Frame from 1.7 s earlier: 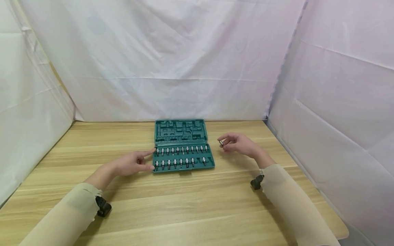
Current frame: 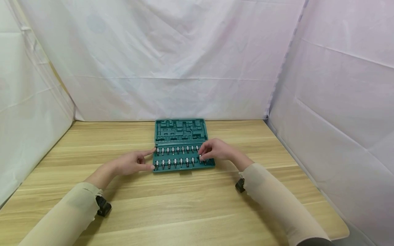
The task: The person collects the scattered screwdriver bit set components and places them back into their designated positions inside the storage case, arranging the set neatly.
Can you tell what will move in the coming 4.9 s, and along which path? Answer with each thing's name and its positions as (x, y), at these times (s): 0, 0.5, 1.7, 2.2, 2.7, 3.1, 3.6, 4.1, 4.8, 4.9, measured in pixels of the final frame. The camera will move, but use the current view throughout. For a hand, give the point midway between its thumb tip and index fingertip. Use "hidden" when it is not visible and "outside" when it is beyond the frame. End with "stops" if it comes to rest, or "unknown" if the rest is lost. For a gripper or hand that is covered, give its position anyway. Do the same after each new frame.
right hand: (200, 158) (199, 160) (196, 158) (196, 158) (200, 151) (215, 143) (227, 142) (227, 148) (223, 144) (223, 144)

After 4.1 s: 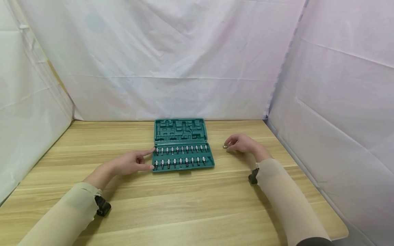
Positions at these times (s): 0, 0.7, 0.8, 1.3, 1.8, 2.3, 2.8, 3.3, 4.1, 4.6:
silver socket screwdriver bit: (225, 146) (223, 143) (222, 143) (217, 146) (211, 153) (209, 158) stops
right hand: (227, 148) (223, 143) (222, 144) (217, 147) (211, 154) (210, 158) (209, 156) stops

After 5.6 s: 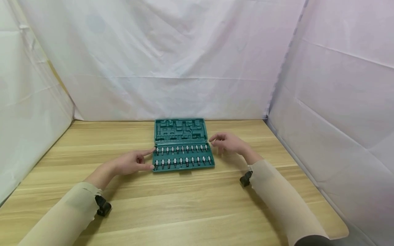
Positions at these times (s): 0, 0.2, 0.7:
right hand: (211, 142) (212, 129) (205, 116)

